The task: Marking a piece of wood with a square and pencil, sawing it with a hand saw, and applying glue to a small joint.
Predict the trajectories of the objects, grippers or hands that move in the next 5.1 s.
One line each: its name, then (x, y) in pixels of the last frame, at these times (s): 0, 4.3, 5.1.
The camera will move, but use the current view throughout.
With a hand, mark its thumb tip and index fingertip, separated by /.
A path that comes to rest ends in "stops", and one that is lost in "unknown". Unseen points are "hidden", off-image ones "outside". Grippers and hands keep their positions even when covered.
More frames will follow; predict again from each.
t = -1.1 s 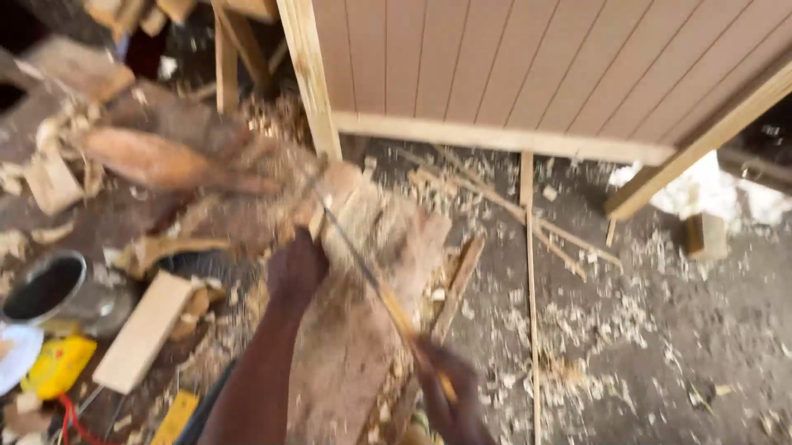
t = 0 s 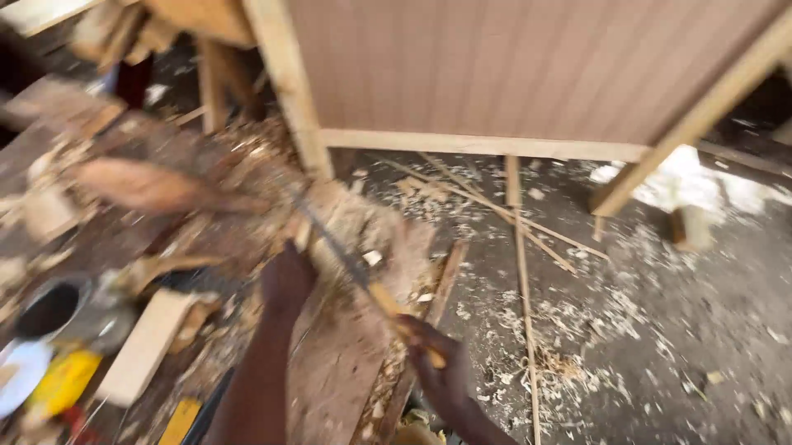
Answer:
long thin wood strip: (302, 235) outside outside
left hand: (303, 261)/(294, 254) (430, 14)/(426, 39) outside
right hand: (414, 340)/(399, 323) outside outside

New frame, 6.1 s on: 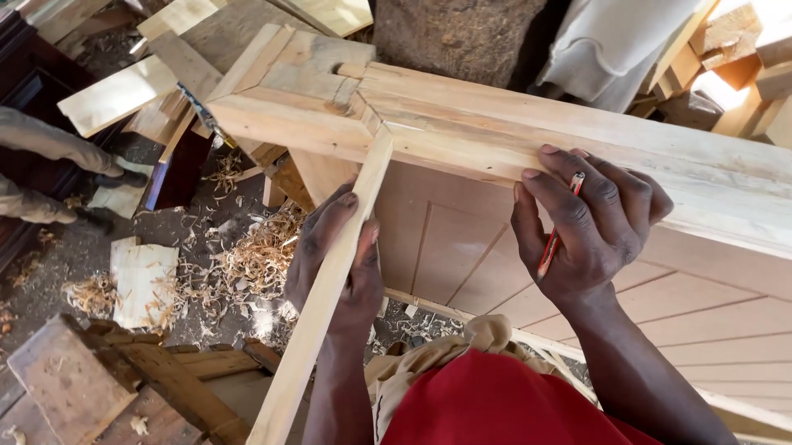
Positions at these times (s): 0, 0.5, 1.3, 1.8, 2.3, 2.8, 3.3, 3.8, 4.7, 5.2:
long thin wood strip: (311, 328) (308, 377) (319, 388) (330, 371) (330, 324) (304, 291) (322, 276) (335, 321) (323, 312) (290, 235)
red pencil: (558, 229) (454, 216) (440, 234) (382, 230) (370, 201) (380, 203) (372, 197) (468, 277) (490, 116) (388, 98)
left hand: (372, 222)/(347, 203) (366, 243)/(337, 225) (356, 247)/(324, 234) (361, 249)/(317, 232) (355, 243)/(317, 220) (309, 249)/(307, 218) (331, 261)/(322, 226) (374, 259)/(351, 243) (342, 255)/(315, 228) (294, 260)/(297, 235)
right hand: (526, 176)/(528, 178) (406, 178)/(421, 162) (385, 195)/(394, 159) (351, 170)/(343, 158) (363, 172)/(345, 141) (364, 155)/(353, 144) (358, 167)/(358, 145) (419, 228)/(441, 176) (477, 148)/(460, 115) (400, 125)/(382, 101)

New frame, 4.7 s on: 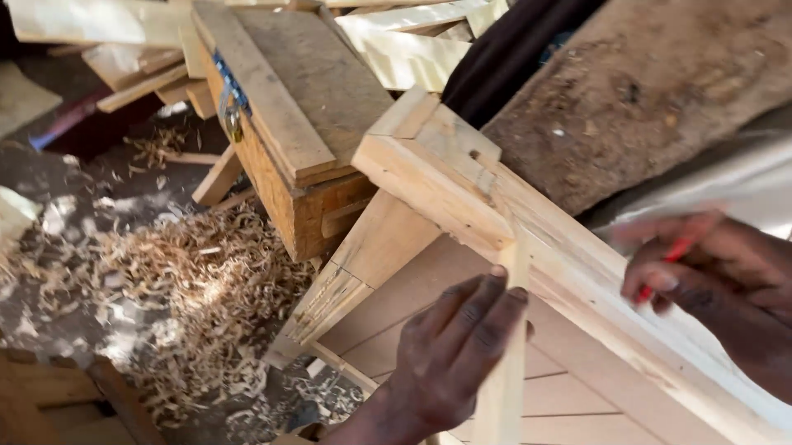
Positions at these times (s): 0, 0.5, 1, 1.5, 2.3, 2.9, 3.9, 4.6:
long thin wood strip: (502, 383) (474, 288) (469, 275) (475, 277) outside outside hidden hidden
red pencil: (674, 253) (594, 202) (520, 204) (514, 214) (746, 339) outside outside outside
left hand: (534, 328)/(522, 294) (486, 318)/(492, 292) (481, 316)/(489, 288) (486, 314)/(494, 290) outside/(518, 435) outside unknown
right hand: (657, 273)/(626, 236) (593, 226)/(584, 201) (511, 203)/(510, 220) (503, 218)/(505, 236) outside/(744, 357) outside outside outside

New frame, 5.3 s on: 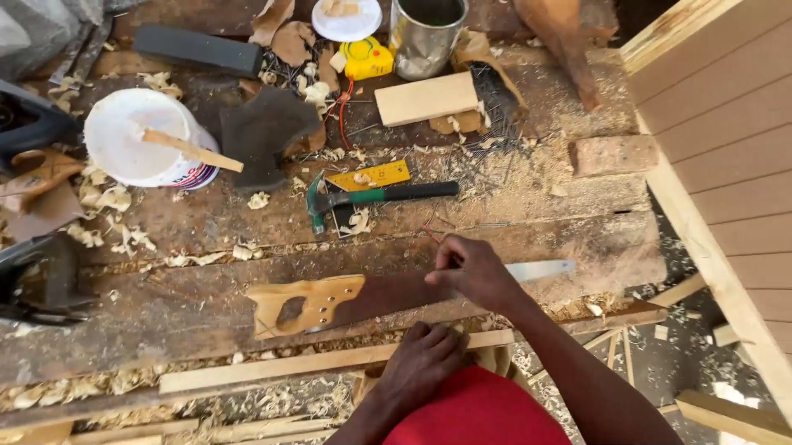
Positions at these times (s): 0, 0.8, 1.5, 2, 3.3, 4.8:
hand saw with wooden handle: (402, 294) (539, 168) stops
long thin wood strip: (337, 360) (312, 311) (312, 311) (365, 313) (375, 308) (379, 317)
red pencil: (437, 241) (417, 208) (441, 266) (549, 312) (602, 343) (579, 328)
yellow and black try square: (366, 178) (366, 178) (439, 237) (472, 280) (475, 278) (495, 278)
green and black claw hammer: (375, 195) (385, 191) (283, 183) stops
left hand: (458, 353)/(465, 339) (348, 207)/(358, 180) (402, 241)/(396, 224) (498, 310)/(481, 291) (509, 327)/(504, 309) (515, 325)/(519, 297)
right hand: (426, 280)/(440, 272) (404, 238)/(411, 239) (430, 306)/(425, 280) (527, 333)/(528, 311) (600, 334)/(580, 329) (579, 329)/(576, 316)

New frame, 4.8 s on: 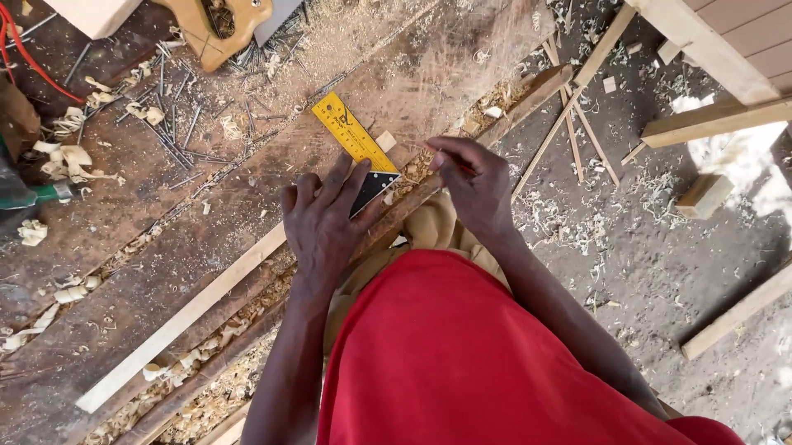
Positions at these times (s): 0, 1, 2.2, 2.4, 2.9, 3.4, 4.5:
long thin wood strip: (235, 272) (235, 272) (127, 311) (146, 306) (152, 299) stops
red pencil: (443, 155) (398, 150) (310, 176) (316, 182) (325, 184) (319, 179) (327, 202)
yellow and black try square: (361, 146) (360, 145) (282, 198) (285, 211) (270, 209) stops
left hand: (379, 192)/(364, 160) (378, 190)/(365, 159) (312, 237)/(297, 217) (325, 239)/(303, 224) (315, 238)/(289, 222) (311, 237)/(289, 222) (308, 230)/(287, 221)
right hand: (443, 155)/(433, 143) (412, 155)/(389, 141) (324, 200)/(309, 186) (329, 202)/(317, 191) (327, 202)/(314, 194) (336, 185)/(311, 183) (341, 201)/(320, 201)

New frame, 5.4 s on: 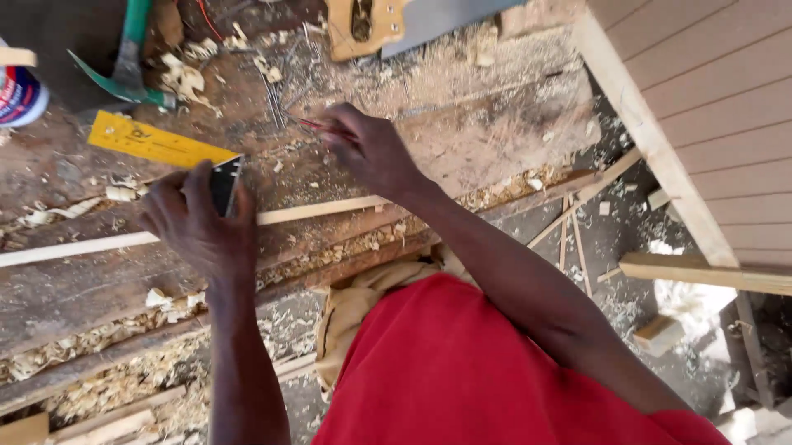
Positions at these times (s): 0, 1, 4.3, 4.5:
hand saw with wooden handle: (427, 17) (632, 68) (579, 301) (583, 305)
long thin wood strip: (155, 237) (220, 227) hidden (423, 191)
red pencil: (322, 127) (241, 79) hidden hidden
yellow and black try square: (179, 151) (157, 159) hidden hidden
left hand: (236, 168)/(206, 164) (391, 194)/(361, 180) unknown
right hand: (324, 136)/(318, 123) (694, 93)/(731, 66) (626, 320)/(616, 301) (646, 335)/(629, 311)

